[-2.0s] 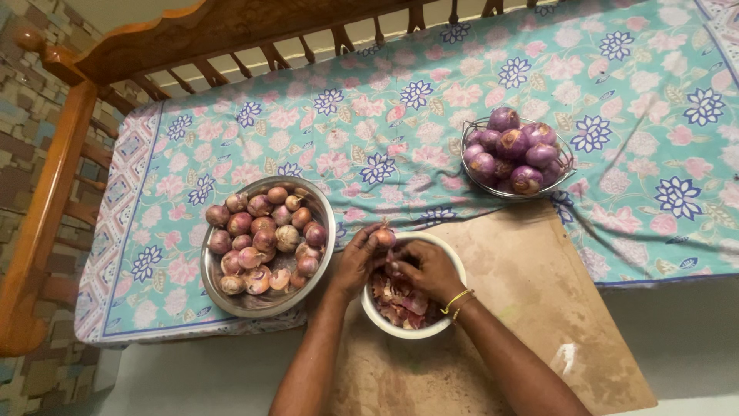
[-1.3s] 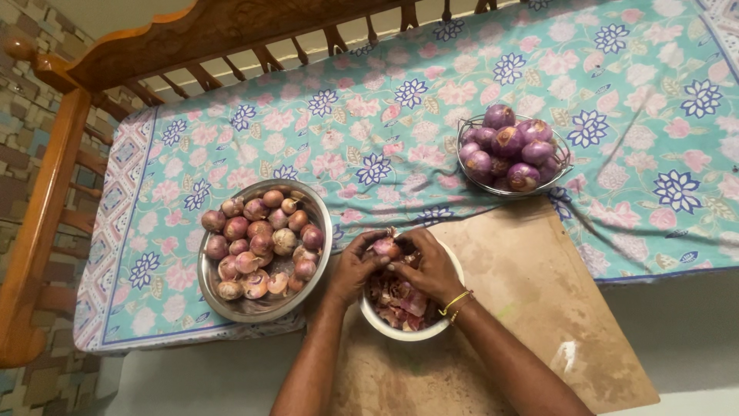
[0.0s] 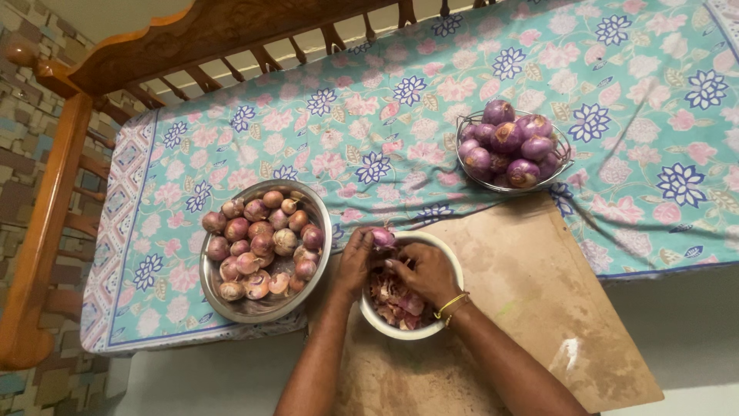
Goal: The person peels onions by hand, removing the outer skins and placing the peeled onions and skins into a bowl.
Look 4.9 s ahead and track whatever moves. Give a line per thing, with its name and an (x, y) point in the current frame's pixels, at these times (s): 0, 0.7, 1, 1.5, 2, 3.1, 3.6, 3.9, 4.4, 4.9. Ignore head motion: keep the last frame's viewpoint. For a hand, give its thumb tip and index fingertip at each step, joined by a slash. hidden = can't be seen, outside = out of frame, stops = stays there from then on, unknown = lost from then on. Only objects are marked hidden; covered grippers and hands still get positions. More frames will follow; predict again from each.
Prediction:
left hand: (368, 233)/(380, 232) (381, 242)/(387, 227) (388, 244)/(387, 234) (372, 230)/(379, 226) (373, 245)/(386, 227) (378, 252)/(390, 239) (372, 249)/(384, 235) (378, 247)/(383, 232) (389, 248)/(396, 230) (371, 234)/(381, 226)
right hand: (386, 262)/(398, 258) (401, 252)/(404, 245) (398, 257)/(400, 248) (390, 261)/(396, 253) (391, 261)/(401, 243) (399, 264)/(406, 253) (395, 263)/(409, 244) (396, 258)/(404, 238) (402, 251)/(403, 242) (388, 279)/(382, 266)

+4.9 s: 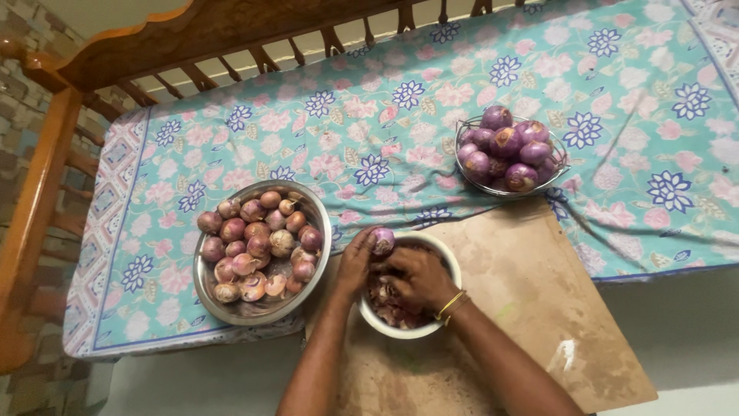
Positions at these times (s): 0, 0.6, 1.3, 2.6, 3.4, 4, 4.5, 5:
left hand: (371, 234)/(381, 227) (387, 239)/(389, 232) (384, 240)/(383, 235) (393, 261)/(374, 233) (394, 258)/(387, 238) (394, 263)/(382, 241) (383, 254)/(387, 236) (367, 241)/(381, 233)
right hand: (388, 280)/(383, 266) (385, 262)/(411, 244) (402, 254)/(404, 244) (407, 249)/(405, 245) (397, 261)/(400, 244) (396, 262)/(400, 242) (400, 253)/(397, 246) (387, 281)/(388, 272)

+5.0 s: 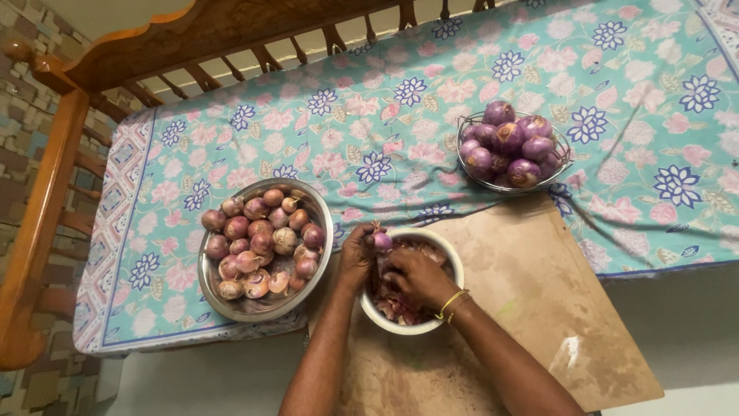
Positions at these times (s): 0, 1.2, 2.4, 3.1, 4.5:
left hand: (367, 238)/(382, 230) (396, 260)/(392, 240) (367, 236)/(388, 244) (371, 223)/(383, 228) (358, 241)/(393, 236)
right hand: (387, 278)/(389, 269) (392, 262)/(396, 241) (392, 255)/(391, 241) (390, 266)/(388, 255) (391, 260)/(397, 236)

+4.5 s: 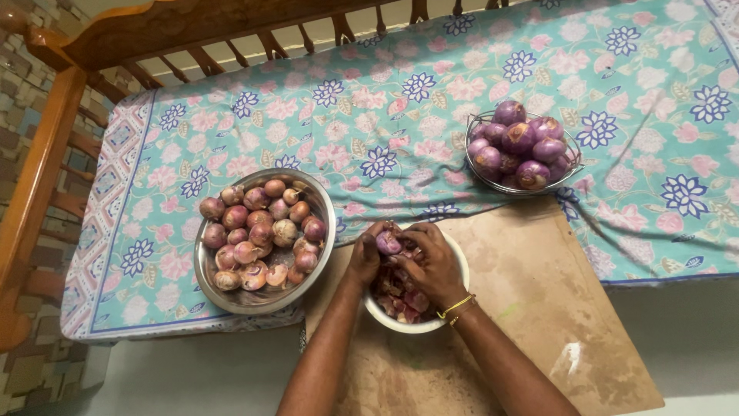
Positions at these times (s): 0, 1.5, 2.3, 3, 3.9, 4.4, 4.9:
small purple onion: (388, 243) (386, 229) (388, 235) (391, 239) (392, 270) (384, 281) (385, 256)
left hand: (363, 238)/(397, 234) (359, 220)/(390, 228) (370, 219)/(390, 229) (381, 231)/(393, 229) (405, 274)/(394, 250) (368, 273)/(385, 260) (400, 266)/(378, 245)
right hand: (395, 259)/(402, 235) (395, 270)/(397, 260) (398, 254)/(398, 245) (404, 251)/(405, 223) (408, 254)/(408, 262) (411, 252)/(403, 261) (415, 267)/(414, 236)

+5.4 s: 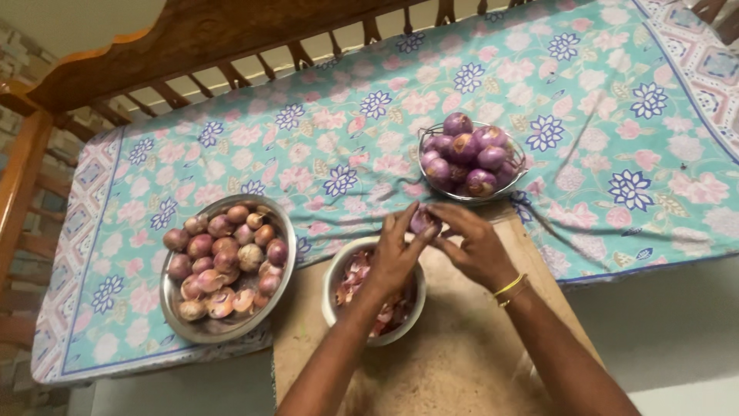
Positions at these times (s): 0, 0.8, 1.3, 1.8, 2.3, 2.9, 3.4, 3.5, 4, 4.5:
small purple onion: (424, 222) (432, 121) (434, 121) (440, 119) stops
pale pink onion: (210, 280) (210, 280) (210, 280) (210, 280) (210, 280) (210, 280) (217, 268) (212, 269) (334, 254) (385, 268)
left hand: (430, 233)/(416, 205) (434, 120)/(428, 111) (426, 119)/(424, 118) (406, 133)/(407, 134) (302, 233)/(300, 234) (187, 275)/(184, 262) (218, 274)/(209, 262) (213, 274)/(201, 259) (325, 248)/(339, 246) (374, 267)/(377, 254)
right hand: (431, 239)/(428, 208) (440, 120)/(432, 110) (441, 113)/(442, 101) (415, 117)/(417, 104) (297, 210)/(300, 206) (257, 237)/(253, 228) (221, 268)/(215, 259) (220, 272)/(207, 257) (330, 265)/(348, 246) (387, 287)/(387, 254)

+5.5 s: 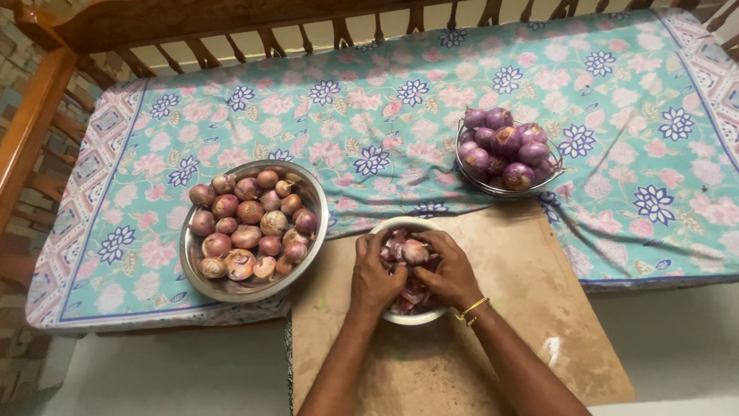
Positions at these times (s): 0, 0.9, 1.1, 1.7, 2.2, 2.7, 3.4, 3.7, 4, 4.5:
pale pink onion: (415, 251) (407, 254) (406, 250) (403, 261) stops
left hand: (401, 264)/(385, 229) (408, 269)/(404, 236) (405, 261)/(402, 233) (409, 278)/(398, 230) (405, 272)/(387, 224) (402, 271)/(386, 231) (398, 258)/(398, 243) (389, 249)/(398, 244) (389, 246)/(395, 245) (389, 246)/(388, 262)
right hand: (417, 269)/(416, 235) (413, 260)/(408, 239) (420, 261)/(412, 237) (413, 266)/(407, 241) (415, 264)/(407, 241) (415, 254)/(412, 242) (417, 260)/(417, 237) (421, 263)/(416, 240) (409, 280)/(410, 239) (407, 270)/(408, 241)

